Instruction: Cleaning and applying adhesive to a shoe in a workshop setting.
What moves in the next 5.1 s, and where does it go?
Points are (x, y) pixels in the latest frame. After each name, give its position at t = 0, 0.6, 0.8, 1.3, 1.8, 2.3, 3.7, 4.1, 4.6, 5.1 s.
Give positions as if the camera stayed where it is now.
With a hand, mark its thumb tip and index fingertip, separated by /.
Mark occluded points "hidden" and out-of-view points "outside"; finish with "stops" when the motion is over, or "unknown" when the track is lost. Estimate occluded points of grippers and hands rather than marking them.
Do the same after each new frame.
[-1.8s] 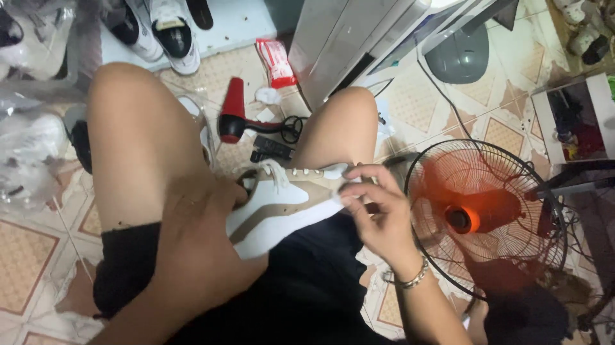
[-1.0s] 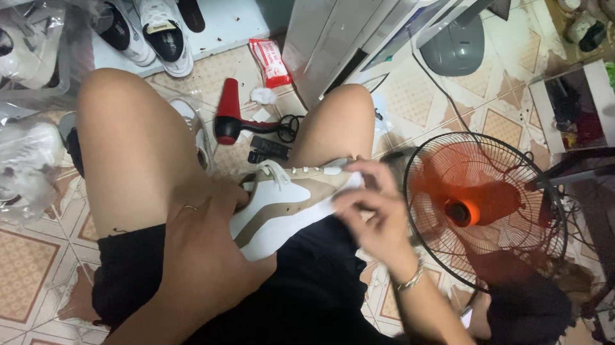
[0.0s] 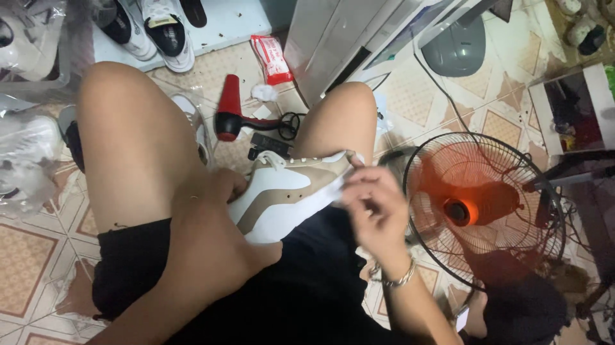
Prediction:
white and tan sneaker: (290, 192) (292, 190) (291, 192) (296, 195) (300, 202) (304, 198) stops
small white wipe: (338, 195) (343, 186) (332, 196) (348, 180) (317, 214) (332, 196) (309, 217) (321, 206) (296, 228) (300, 223)
left hand: (271, 239)/(242, 189) (275, 241)/(243, 190) (275, 242)/(246, 190) (281, 239)/(257, 195) (287, 248)/(263, 209) (292, 252)/(264, 208) (295, 254)/(262, 204) (298, 254)/(262, 204) (301, 252)/(265, 204) (295, 249)/(264, 205)
right hand: (343, 190)/(344, 188) (344, 185)/(346, 185) (343, 188)/(345, 190) (350, 192)/(347, 194) (332, 207)/(331, 209) (329, 206)/(328, 207) (326, 218)/(323, 217) (323, 215)/(320, 216) (312, 222)/(308, 222) (306, 224)/(304, 224)

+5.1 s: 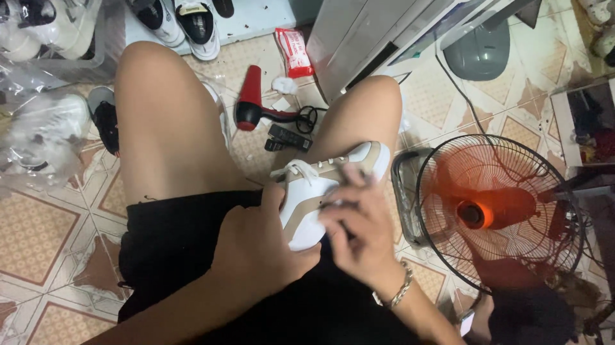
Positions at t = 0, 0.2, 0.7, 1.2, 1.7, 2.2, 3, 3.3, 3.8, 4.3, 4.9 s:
white and tan sneaker: (323, 190) (324, 191) (325, 189) (323, 192) (320, 196) (345, 194) (373, 200) (381, 204) (381, 209) (383, 216) (394, 224)
small white wipe: (320, 217) (342, 202) (351, 195) (354, 196) (352, 198) (355, 231) (366, 256) (403, 229) (383, 239) (399, 215) (429, 233)
left hand: (313, 242)/(286, 197) (315, 248)/(288, 197) (311, 244)/(283, 189) (312, 244)/(281, 198) (284, 230)/(271, 216) (346, 189)/(318, 205) (389, 184)/(370, 198) (392, 157)/(376, 195) (389, 157)/(386, 194) (387, 161)/(378, 197) (406, 201)/(399, 196)
right hand: (326, 218)/(324, 218) (340, 211)/(340, 210) (349, 203)/(347, 203) (354, 204)/(350, 202) (357, 199)/(358, 197) (353, 236)/(354, 229) (387, 251)/(387, 245) (404, 232)/(403, 225) (387, 237)/(387, 229) (395, 228)/(397, 221) (430, 237)/(432, 232)

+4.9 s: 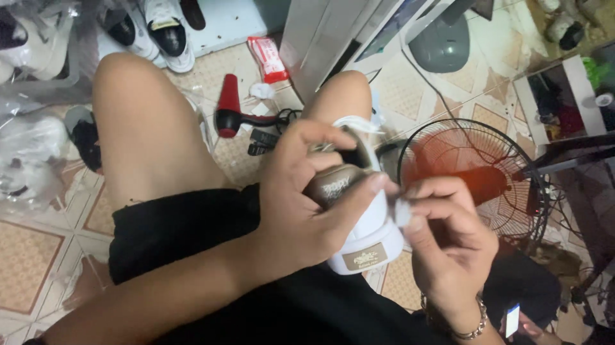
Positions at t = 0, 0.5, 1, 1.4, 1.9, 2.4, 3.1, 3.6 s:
white and tan sneaker: (363, 203) (347, 193) (342, 190) (345, 194) (347, 193) (333, 185) (360, 185) (356, 184)
small white wipe: (402, 213) (375, 212) (365, 220) (371, 214) (372, 213) (360, 225) (369, 223) (396, 200)
left hand: (373, 180)/(366, 176) (347, 171)/(330, 180) (338, 168)/(320, 185) (345, 174)/(326, 191) (344, 172)/(323, 189) (325, 152)/(304, 172) (383, 114)/(349, 104) (370, 113)/(342, 109)
right hand: (402, 216)/(405, 211) (374, 219)/(377, 212) (370, 222)/(372, 215) (368, 223)/(371, 215) (368, 218)/(369, 213) (370, 213)/(373, 208) (401, 205)/(399, 207) (399, 199)/(400, 198)

